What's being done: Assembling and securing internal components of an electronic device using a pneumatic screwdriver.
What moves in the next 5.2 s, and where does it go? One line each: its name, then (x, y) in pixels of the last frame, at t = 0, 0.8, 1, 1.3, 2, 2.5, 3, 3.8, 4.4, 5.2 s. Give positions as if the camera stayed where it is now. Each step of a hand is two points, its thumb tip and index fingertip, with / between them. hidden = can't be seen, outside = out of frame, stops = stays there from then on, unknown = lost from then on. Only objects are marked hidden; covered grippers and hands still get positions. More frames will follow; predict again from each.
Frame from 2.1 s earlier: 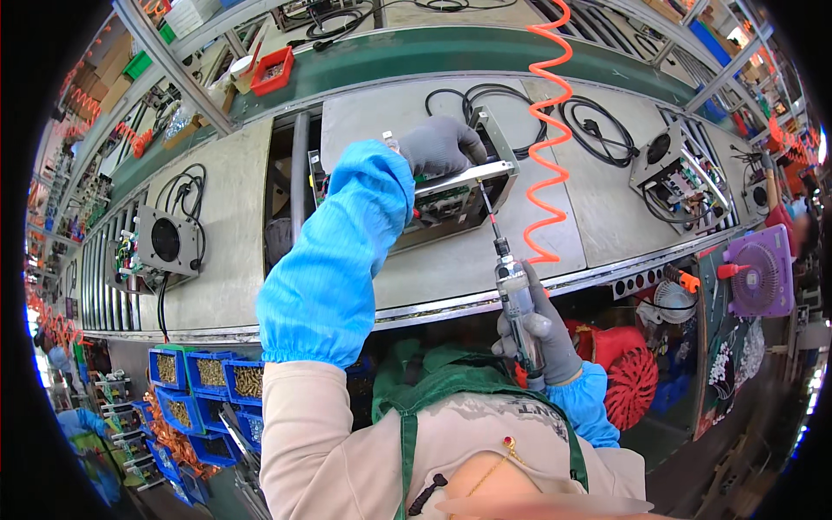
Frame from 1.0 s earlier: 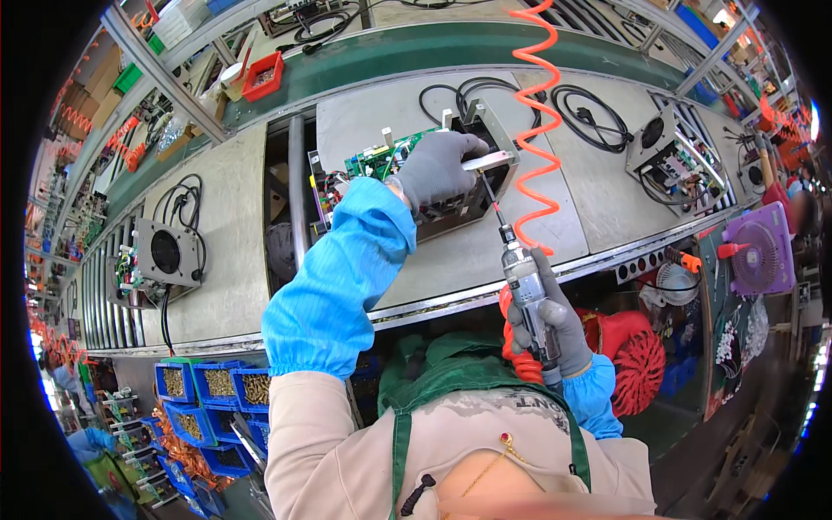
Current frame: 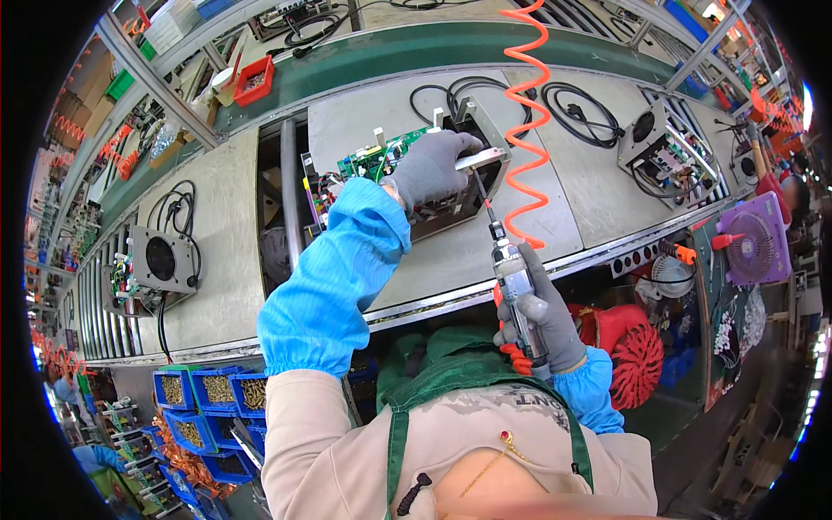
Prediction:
pneumatic screwdriver: (515, 281) (517, 285) (520, 278) (528, 272) (519, 308) (487, 335) (469, 353) (462, 353) (447, 360) (439, 352)
open device chassis with green circuit board: (399, 179) (393, 182) (386, 194) (402, 184) (410, 191) stops
silver metal rail: (476, 159) (416, 199) stops
brass screw: hidden hidden hidden hidden hidden hidden (366, 308) (359, 318) (349, 329) (324, 312)
left hand: (464, 173)/(477, 145) (511, 164)/(484, 152) (478, 163)/(457, 131) (344, 243)/(310, 224) (275, 378)/(268, 371) (251, 382)/(254, 387) (346, 303)/(363, 304) (353, 314)/(356, 318) (344, 322)/(348, 328) (284, 436)/(280, 437)
right hand: (521, 298)/(522, 249) (532, 295)/(525, 247) (539, 293)/(526, 245) (546, 291)/(532, 235) (568, 308)/(516, 313) (531, 341)/(477, 325) (503, 382)/(455, 327) (490, 386)/(447, 326) (479, 386)/(435, 341) (465, 383)/(425, 328)

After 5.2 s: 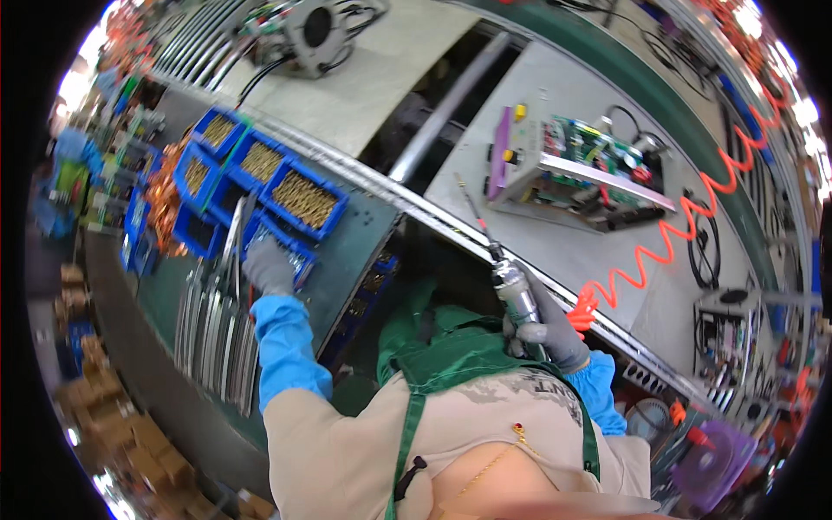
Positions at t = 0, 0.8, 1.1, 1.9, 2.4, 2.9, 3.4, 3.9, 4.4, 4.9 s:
pneumatic screwdriver: (516, 296) (652, 336) (681, 333) (688, 309) (667, 296) (664, 294) (678, 288) (673, 280) stops
open device chassis with green circuit board: (576, 169) (576, 169) (576, 169) (589, 166) (591, 166) (594, 164) (595, 163) (588, 169) stops
brass screw: (459, 181) (580, 203) (600, 194) (611, 189) (609, 187) (612, 186) hidden hidden hidden hidden
left hand: (277, 251)/(273, 249) (254, 243)/(249, 235) (416, 142)/(422, 125) (600, 173)/(601, 169) (601, 175)/(603, 171) (604, 175)/(606, 170) (603, 176)/(605, 170) (601, 162)/(601, 167) (591, 166)/(592, 164) (579, 193)/(597, 169)
right hand: (525, 338)/(513, 270) (579, 375)/(582, 304) (586, 352)/(596, 291) (599, 343)/(611, 291) (596, 344)/(603, 291) (590, 342)/(604, 289) (605, 335)/(601, 286) (594, 333)/(597, 283) (592, 333)/(599, 281) (583, 334)/(598, 281)

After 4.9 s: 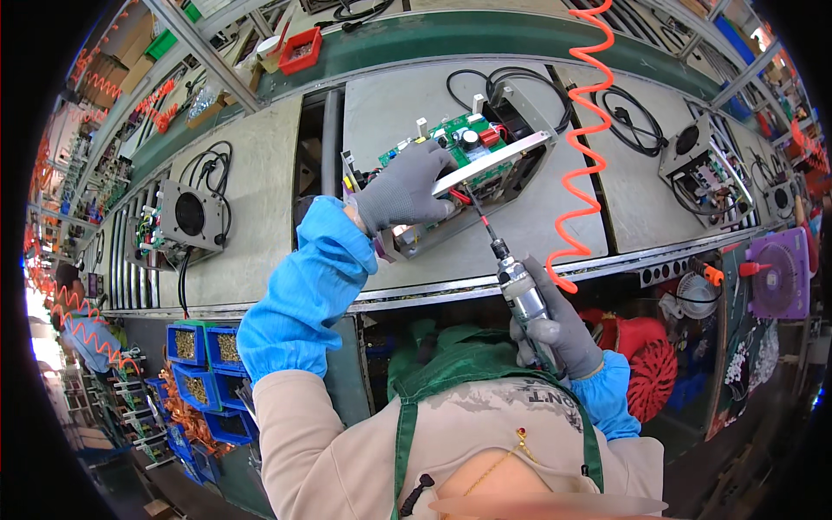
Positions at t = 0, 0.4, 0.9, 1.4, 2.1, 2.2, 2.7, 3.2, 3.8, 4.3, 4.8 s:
pneumatic screwdriver: (523, 294) (523, 294) (524, 291) (545, 248) (523, 174) (523, 174) (523, 174) (523, 174) (542, 271) (491, 360) (369, 453)
open device chassis with green circuit board: (449, 169) (450, 167) (449, 167) (449, 169) (446, 143) (458, 146) (457, 145) (443, 179) (449, 173) stops
silver metal rail: (465, 172) (466, 171) (465, 171) (423, 127) stops
left hand: (449, 207)/(451, 171) (444, 204)/(450, 171) (443, 199)/(453, 159) (342, 179)/(327, 160) (439, 232)/(399, 206) (439, 238)/(420, 211) (394, 99)/(396, 88) (373, 236)/(357, 237) (407, 298)/(393, 282) (282, 354)/(264, 345) (274, 347)/(267, 346)
right hand: (530, 333)/(525, 265) (530, 334)/(523, 264) (526, 333)/(520, 263) (560, 270)/(557, 251) (465, 88)/(473, 76) (471, 85)/(476, 69) (465, 275)/(498, 222) (529, 204)/(536, 163) (562, 254)/(564, 237) (552, 290)/(534, 291) (521, 310)/(489, 311)

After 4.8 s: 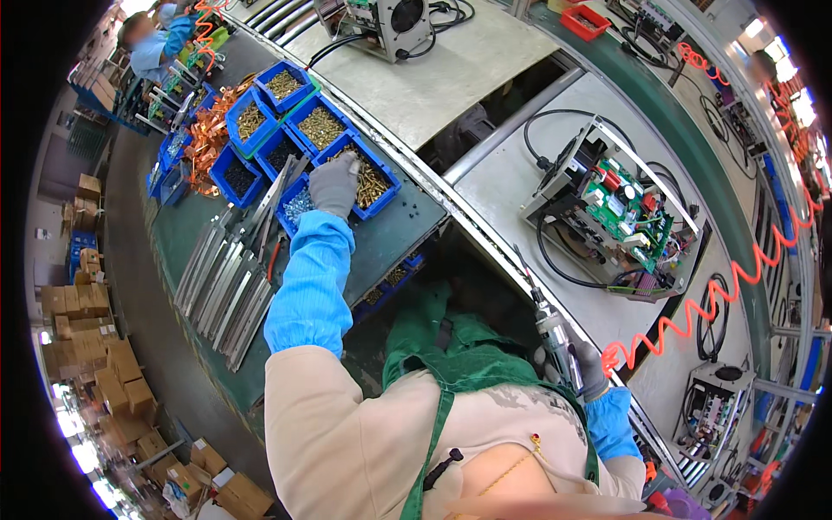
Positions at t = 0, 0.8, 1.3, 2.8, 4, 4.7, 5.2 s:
pneumatic screwdriver: (556, 338) (599, 346) (476, 353) (683, 391) (678, 359) (683, 356) (681, 383)
brass screw: hidden (506, 224) (486, 224) (700, 292) (677, 282) (660, 259) (628, 252)
left hand: (358, 166)/(351, 159) (502, 210)/(512, 221) (482, 210)/(495, 215) (604, 229)/(633, 222) (616, 220)/(637, 221) (618, 217)/(646, 224) (616, 228)/(650, 240)
right hand: (584, 346)/(550, 323) (542, 373)/(545, 303) (534, 362)/(524, 297) (610, 443)/(627, 385) (604, 422)/(616, 367) (599, 413)/(611, 351) (583, 406)/(596, 344)

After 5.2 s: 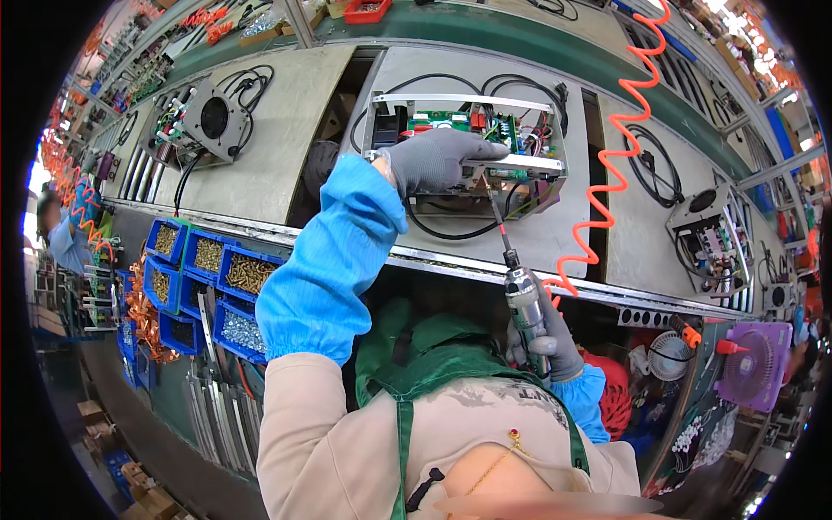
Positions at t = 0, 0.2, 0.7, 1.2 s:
pneumatic screwdriver: (525, 304) (521, 303) (493, 301) (488, 300)
right hand: (536, 347)/(525, 278) (526, 351)/(522, 279) (484, 338)/(506, 275) (495, 337)/(507, 279)

